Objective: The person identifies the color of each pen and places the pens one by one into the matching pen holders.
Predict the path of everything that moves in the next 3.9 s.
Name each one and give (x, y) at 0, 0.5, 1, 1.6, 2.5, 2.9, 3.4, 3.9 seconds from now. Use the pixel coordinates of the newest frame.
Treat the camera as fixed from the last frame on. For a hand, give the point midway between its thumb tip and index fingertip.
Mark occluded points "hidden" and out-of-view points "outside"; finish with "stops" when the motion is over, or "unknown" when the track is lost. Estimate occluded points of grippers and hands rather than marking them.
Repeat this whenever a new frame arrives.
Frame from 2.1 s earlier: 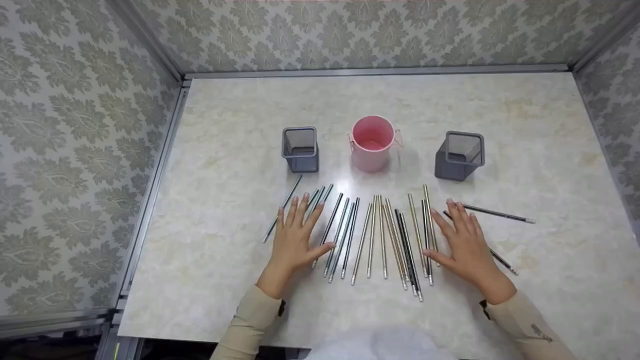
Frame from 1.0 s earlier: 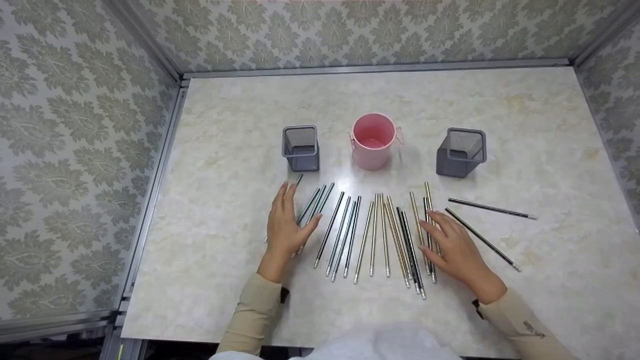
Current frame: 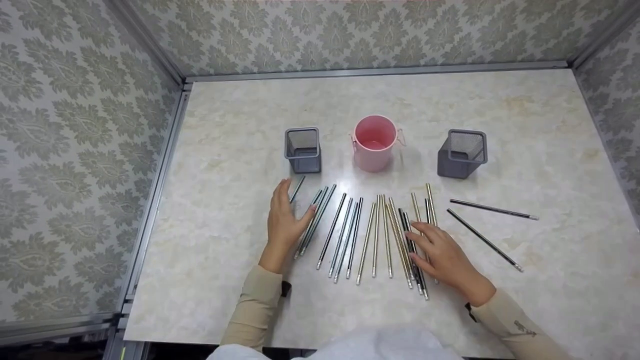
left hand: (297, 190) (294, 186) (292, 182) (291, 176) (291, 165) (293, 161) (295, 156) (298, 151)
right hand: (400, 241) (393, 244) (387, 248) (383, 251) (377, 257) (378, 259) (379, 261) (381, 263)

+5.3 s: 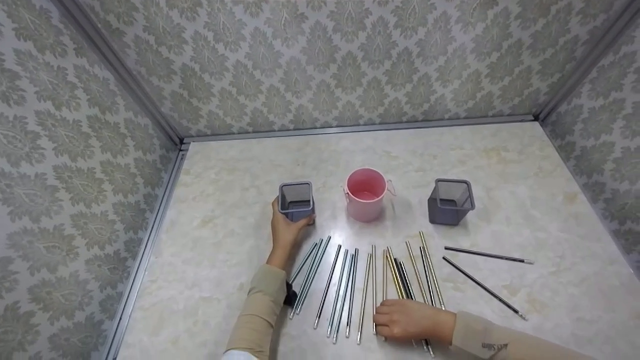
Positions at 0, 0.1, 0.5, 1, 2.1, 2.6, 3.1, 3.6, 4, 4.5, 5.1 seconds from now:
gold pencil with white eraser: (385, 291) (385, 293) (385, 292) (384, 293) (381, 291) (379, 287) (372, 277) (363, 267) (355, 260) (346, 256) (333, 248)
right hand: (375, 330) (374, 329) (375, 326) (374, 329) (371, 315) (369, 310) (366, 298) (359, 286) (354, 277) (347, 270) (337, 268)

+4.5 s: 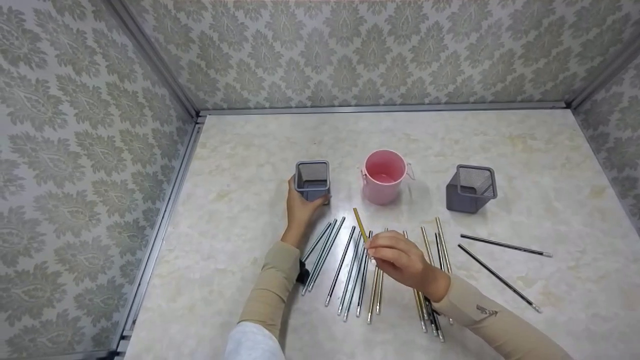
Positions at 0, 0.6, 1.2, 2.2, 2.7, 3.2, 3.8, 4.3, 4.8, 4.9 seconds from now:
gold pencil with white eraser: (364, 236) (352, 228) (342, 219) (335, 193) (334, 186) (328, 181) (322, 183) stops
right hand: (365, 250) (354, 248) (346, 237) (339, 202) (336, 187) (327, 179) (323, 180) stops

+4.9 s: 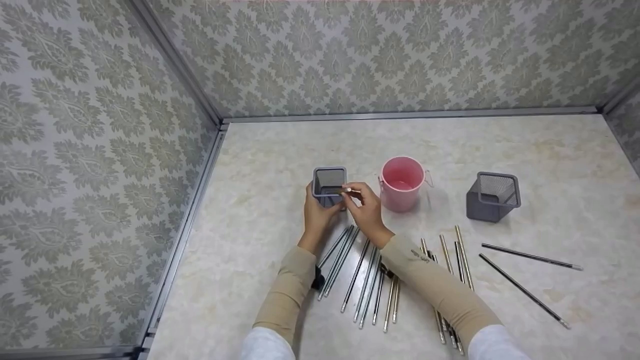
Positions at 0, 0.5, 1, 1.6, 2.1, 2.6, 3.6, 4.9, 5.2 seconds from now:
right hand: (338, 189) (338, 191) (339, 192) (340, 192) (342, 193) (353, 198) (370, 209) (369, 218) (369, 223)

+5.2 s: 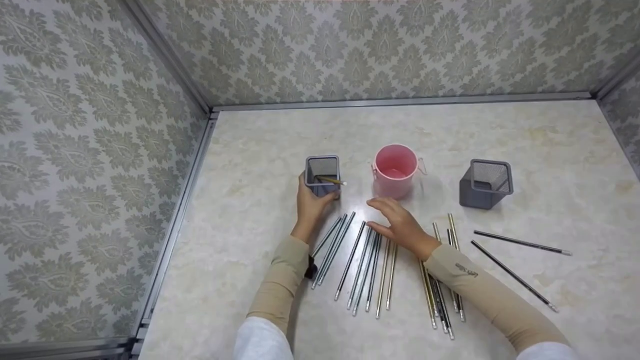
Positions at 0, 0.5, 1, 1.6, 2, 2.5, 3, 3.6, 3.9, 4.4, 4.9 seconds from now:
right hand: (361, 212) (364, 222) (370, 232) (373, 243) (374, 250) (374, 258) (376, 261) (379, 265) (378, 266) (379, 264) (377, 261)

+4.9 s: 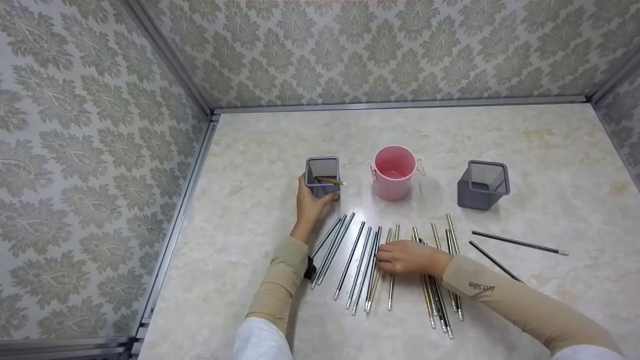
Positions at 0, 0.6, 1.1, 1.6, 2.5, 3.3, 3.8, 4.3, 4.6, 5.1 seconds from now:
gold pencil with white eraser: (379, 269) (376, 260) (373, 256) (376, 247) (379, 212) (373, 187) (364, 172) (358, 168) (352, 166) (344, 166)
right hand: (376, 260) (372, 249) (371, 244) (371, 234) (370, 207) (361, 185) (351, 173) (345, 169) (340, 168) (333, 167)

